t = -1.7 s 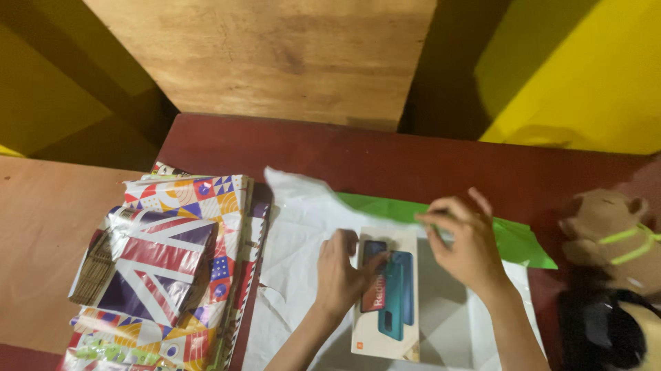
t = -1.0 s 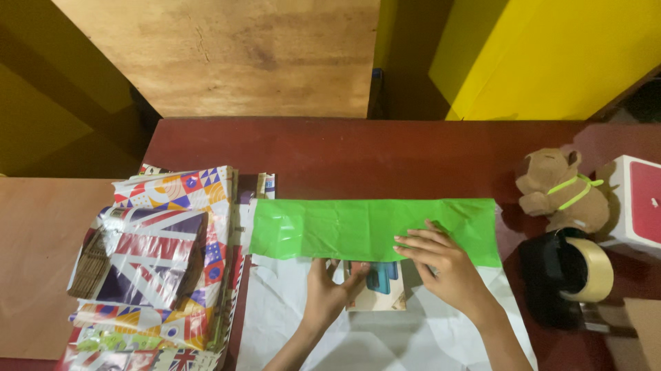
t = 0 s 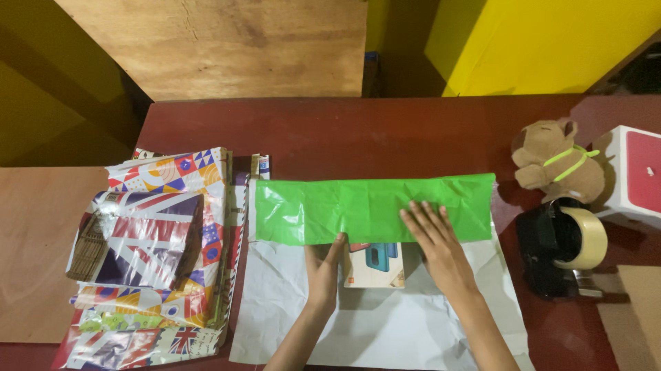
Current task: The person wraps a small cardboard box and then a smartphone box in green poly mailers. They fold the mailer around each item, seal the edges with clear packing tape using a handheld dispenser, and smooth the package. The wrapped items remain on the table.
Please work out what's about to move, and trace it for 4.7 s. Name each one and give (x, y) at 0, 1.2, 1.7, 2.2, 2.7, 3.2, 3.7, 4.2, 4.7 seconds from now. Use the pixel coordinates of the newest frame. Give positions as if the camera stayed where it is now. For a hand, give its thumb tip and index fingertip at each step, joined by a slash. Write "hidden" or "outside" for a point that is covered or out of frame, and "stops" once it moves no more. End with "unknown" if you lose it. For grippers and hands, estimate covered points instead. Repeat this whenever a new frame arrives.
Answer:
green and white poly mailer sheet: (377, 273) (377, 275) (377, 269) (374, 271) (375, 269) (378, 273) (377, 274) (376, 274) (383, 240)
left hand: (340, 237)/(327, 224) (361, 242)/(341, 206) (369, 247)/(355, 204) (369, 225)/(359, 191) (371, 225)/(358, 194) (353, 222)/(347, 194) (356, 271)/(362, 251) (367, 288)/(381, 257) (379, 279)/(377, 254)
right hand: (434, 244)/(405, 209) (376, 238)/(400, 193) (374, 240)/(400, 196) (380, 223)/(382, 189) (378, 223)/(393, 191) (412, 226)/(417, 201) (402, 257)/(404, 232) (367, 363)/(362, 340) (382, 275)/(387, 266)

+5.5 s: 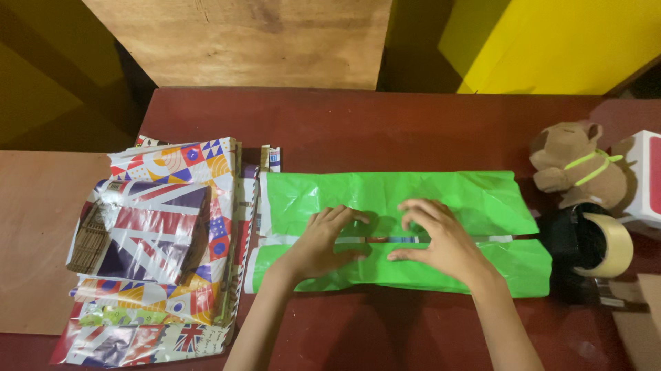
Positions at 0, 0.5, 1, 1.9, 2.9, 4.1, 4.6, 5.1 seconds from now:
green and white poly mailer sheet: (398, 233) (393, 233) (405, 258) (405, 252) (403, 254) (399, 256) (406, 253) (401, 250)
Redmi smartphone box: (393, 240) (393, 240) (393, 240) (399, 244) (400, 245) (400, 245) (389, 221) (388, 223)
left hand: (360, 260)/(364, 222) (364, 248)/(370, 215) (382, 242)/(372, 201) (378, 235)/(370, 208) (385, 245)/(385, 214) (386, 233)/(391, 201) (356, 187)/(364, 166) (371, 215)/(369, 200)
right hand: (390, 259)/(407, 230) (391, 266)/(394, 244) (416, 302)/(438, 282) (399, 250)/(407, 216) (400, 231)/(404, 232) (408, 222)/(406, 219) (395, 233)/(409, 202) (393, 228)/(404, 204)

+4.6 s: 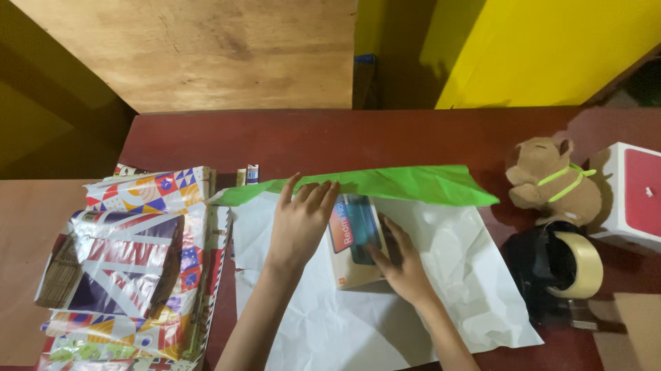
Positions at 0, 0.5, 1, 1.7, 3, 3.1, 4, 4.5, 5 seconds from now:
green and white poly mailer sheet: (377, 270) (375, 266) (371, 263) (370, 266) (374, 269) (374, 268) (372, 268) (374, 267) (362, 271)
Redmi smartphone box: (357, 239) (356, 241) (354, 246) (343, 244) hidden hidden hidden hidden hidden
left hand: (326, 205)/(332, 183) (344, 231)/(342, 216) (319, 204)/(318, 192) (339, 210)/(335, 201) (341, 249)/(362, 231) (340, 251)/(363, 233) (339, 250)/(350, 237) (336, 254)/(343, 244) (323, 255)/(342, 223)
right hand: (371, 247)/(385, 215) (368, 243)/(381, 217) (375, 248)/(367, 223) (353, 276)/(346, 220) (411, 229)/(410, 223) (415, 227)/(412, 222) (406, 241)/(420, 215) (389, 236)/(401, 222) (385, 249)/(403, 218)

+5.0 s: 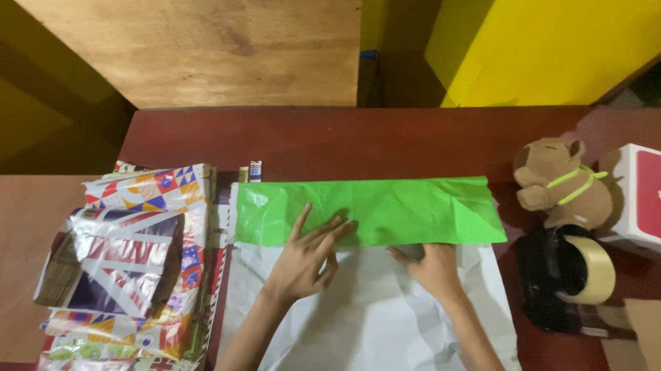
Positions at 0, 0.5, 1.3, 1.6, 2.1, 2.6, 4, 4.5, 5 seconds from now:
green and white poly mailer sheet: (367, 273) (368, 273) (369, 272) (368, 273) (368, 271) (368, 272) (369, 273) (374, 272) (372, 246)
left hand: (328, 257)/(348, 225) (330, 237)/(340, 201) (327, 236)/(343, 215) (325, 236)/(343, 213) (345, 244)/(342, 220) (347, 244)/(344, 221) (314, 240)/(315, 204) (319, 257)/(327, 225) (345, 256)/(339, 236)
right hand: (390, 252)/(409, 220) (382, 246)/(406, 214) (390, 276)/(397, 257) (357, 242)/(358, 218) (363, 244)/(356, 220) (361, 244)/(358, 223) (441, 239)/(441, 200) (365, 349)/(359, 305) (370, 308)/(367, 299)

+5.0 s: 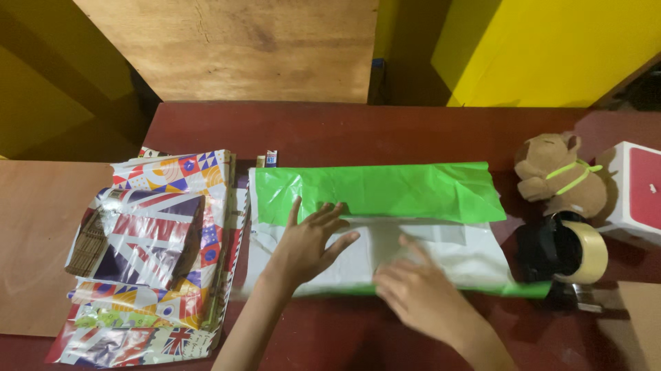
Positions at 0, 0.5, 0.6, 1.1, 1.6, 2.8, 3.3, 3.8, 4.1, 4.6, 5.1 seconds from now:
green and white poly mailer sheet: (382, 232) (380, 203) (385, 197) (375, 188) (374, 201) (383, 236) (386, 242) (382, 240) (380, 240) (377, 239) (369, 245)
left hand: (356, 239)/(350, 223) (345, 220)/(340, 206) (341, 194)/(332, 191) (323, 178)/(324, 158) (319, 180)/(329, 161) (354, 232)/(344, 200) (356, 227)/(347, 219) (347, 222)/(342, 212) (344, 223)/(342, 217) (346, 220)/(341, 202) (429, 293)/(451, 282)
right hand: (379, 291)/(376, 284) (380, 199)/(390, 191) (382, 188)/(390, 172) (381, 168)/(386, 143) (375, 187)/(379, 158) (405, 230)/(406, 211) (408, 230)/(412, 220) (450, 214)/(447, 191) (510, 210)/(521, 193) (569, 252)/(591, 239) (615, 365)/(622, 348)

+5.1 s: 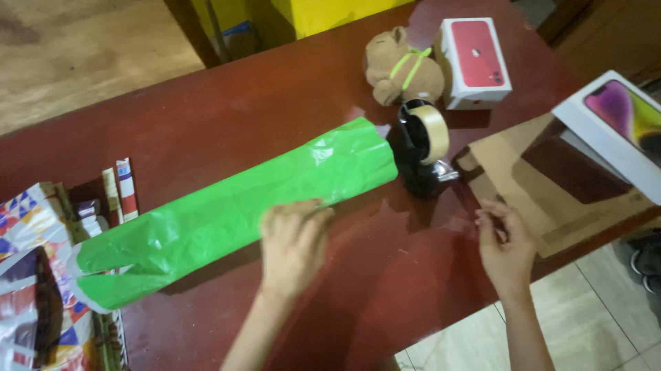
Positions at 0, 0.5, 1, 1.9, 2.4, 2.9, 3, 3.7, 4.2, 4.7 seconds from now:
green and white poly mailer sheet: (238, 211) (249, 225) (244, 223) (240, 212) (245, 200) (247, 197) (247, 198) (252, 201) (247, 202) (246, 199)
piece of clear tape: hidden hidden (472, 199) (262, 162) (275, 126) (279, 112) (280, 109) (258, 175) (261, 182) (249, 180)
left hand: (317, 229)/(326, 210) (369, 235)/(381, 215) (349, 234)/(371, 212) (272, 233)/(266, 191) (216, 210)/(202, 203) (215, 210)/(197, 191) (216, 210)/(201, 193) (222, 208)/(215, 199) (216, 204)/(210, 187) (229, 185)/(223, 180)
right hand: (482, 217)/(483, 202) (462, 233)/(466, 205) (460, 224)/(467, 196) (292, 211)/(257, 161) (290, 173)/(269, 117) (295, 174)/(276, 110) (296, 173)/(276, 105) (262, 171)/(261, 136) (266, 177)/(265, 148) (264, 177)/(263, 152)

